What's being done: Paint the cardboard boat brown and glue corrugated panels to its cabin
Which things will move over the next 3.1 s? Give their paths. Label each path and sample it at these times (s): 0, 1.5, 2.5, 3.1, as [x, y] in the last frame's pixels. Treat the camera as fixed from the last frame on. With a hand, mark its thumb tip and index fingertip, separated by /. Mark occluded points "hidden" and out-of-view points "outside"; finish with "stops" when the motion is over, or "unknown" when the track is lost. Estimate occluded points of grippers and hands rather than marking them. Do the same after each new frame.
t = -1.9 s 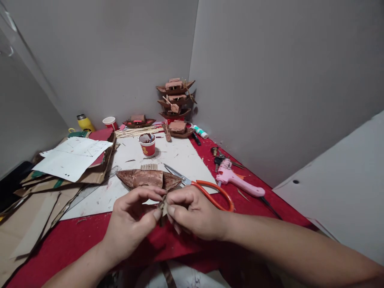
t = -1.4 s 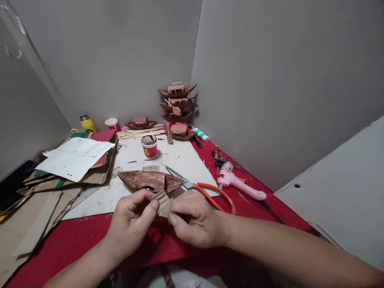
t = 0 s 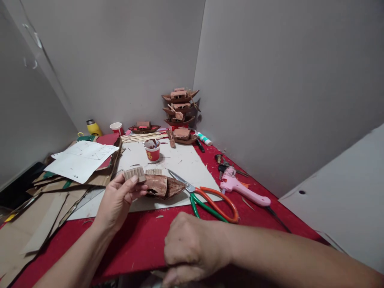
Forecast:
small corrugated cardboard panel: [134, 174] [161, 201] [135, 177] [122, 177]
left hand: [140, 176]/[139, 174] [160, 201]/[163, 210] [135, 179]/[130, 174] [125, 176]/[119, 166]
right hand: [162, 285]/[186, 272] [167, 206]/[177, 220] [192, 194]/[190, 191] [210, 212]/[201, 197]

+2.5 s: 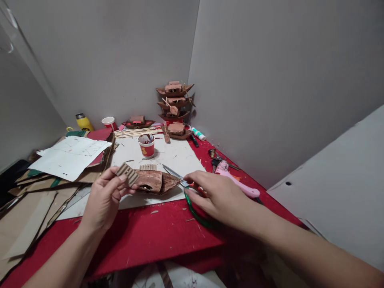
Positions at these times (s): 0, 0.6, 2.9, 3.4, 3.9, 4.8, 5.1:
small corrugated cardboard panel: [128, 174] [113, 174] [124, 215] [141, 218] [152, 222] [165, 229] [173, 239]
scissors with orange and green handles: [190, 188] [190, 192] hidden [191, 254] [193, 260] [202, 276] [204, 278]
left hand: [128, 176]/[123, 171] [116, 173]/[111, 163] [123, 221]/[116, 211] [149, 233]/[136, 214] [158, 233]/[147, 226] [157, 218]/[153, 218] [166, 225]/[163, 226]
right hand: [186, 189]/[184, 186] [204, 205]/[195, 191] unknown

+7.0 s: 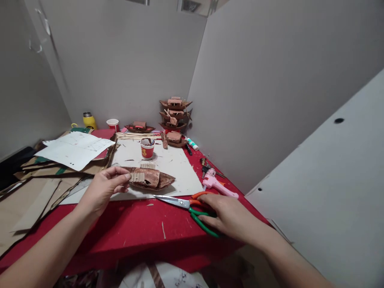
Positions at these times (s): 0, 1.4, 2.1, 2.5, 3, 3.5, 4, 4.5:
small corrugated cardboard panel: [137, 178] [137, 180] [138, 186] [137, 185] [137, 185] [138, 184] [138, 185] [139, 182]
scissors with orange and green handles: [191, 206] [181, 201] stops
pink hot glue gun: [216, 184] hidden [161, 172] [164, 171] [173, 175] [167, 174] [168, 173] [179, 176]
left hand: [133, 175]/[129, 175] [133, 173]/[128, 176] [134, 180]/[127, 185] [135, 179]/[127, 185] [135, 179]/[127, 184] [135, 179]/[128, 184] [135, 180]/[129, 185] [135, 177]/[130, 182]

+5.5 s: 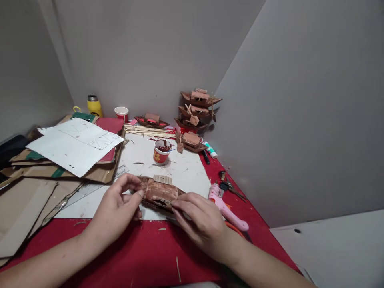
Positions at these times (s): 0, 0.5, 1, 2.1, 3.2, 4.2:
left hand: [147, 188]/[142, 185] [153, 194]/[152, 184] [154, 193]/[153, 182] [155, 192]/[151, 181] [158, 201]/[151, 175] [160, 193]/[152, 174]
right hand: [178, 210]/[170, 207] [169, 207]/[166, 210] [169, 210]/[164, 211] [169, 210]/[164, 209] [173, 211]/[165, 206] [175, 207]/[167, 200]

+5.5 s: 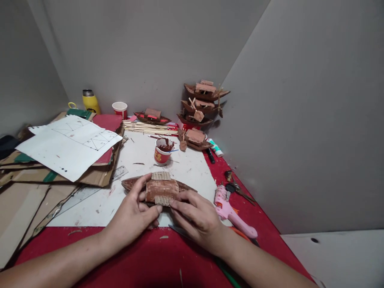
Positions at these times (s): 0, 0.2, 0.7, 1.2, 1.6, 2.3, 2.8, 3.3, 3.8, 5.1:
small corrugated cardboard panel: [163, 201] [163, 200] [163, 201] [163, 201] [163, 202] [163, 201] [156, 197] [153, 214] [147, 209] [150, 205]
brown cardboard boat with corrugated awning: [162, 190] [162, 191] [163, 190] [163, 190] [163, 190] [163, 189] [158, 186] [162, 201] [162, 208] [164, 209]
left hand: [163, 205]/[151, 176] [164, 205]/[151, 175] [164, 206]/[151, 176] [164, 207]/[154, 176] [166, 202]/[155, 176] [166, 202]/[155, 176] [156, 192]/[149, 170] [151, 209]/[158, 178] [146, 203]/[159, 178] [155, 193]/[146, 203]
right hand: [175, 210]/[168, 206] [176, 210]/[169, 205] [175, 212]/[168, 206] [174, 213]/[166, 207] [175, 212]/[167, 205] [173, 213]/[166, 206] [195, 193]/[190, 183] [179, 205]/[173, 203] [188, 196]/[181, 194] [150, 181]/[157, 190]

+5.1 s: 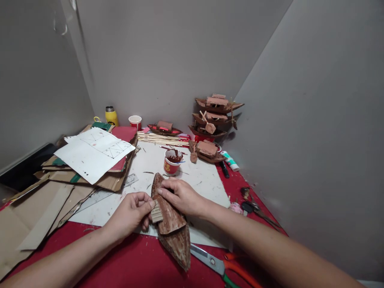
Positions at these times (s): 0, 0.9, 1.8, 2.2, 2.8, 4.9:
small corrugated cardboard panel: [156, 212] [158, 213] [156, 212] [156, 212] [144, 217] [110, 178]
brown cardboard boat with corrugated awning: [170, 218] [171, 219] [170, 215] [170, 215] [163, 227] [127, 204]
left hand: [161, 201]/[153, 209] [158, 201]/[154, 211] [146, 213]/[146, 189] [144, 204]/[151, 203] [150, 216]/[161, 202] [118, 195]/[152, 195]
right hand: [158, 189]/[164, 198] [158, 187]/[166, 198] [177, 177]/[172, 179] [200, 202]/[192, 194] [187, 272]/[183, 207] unknown

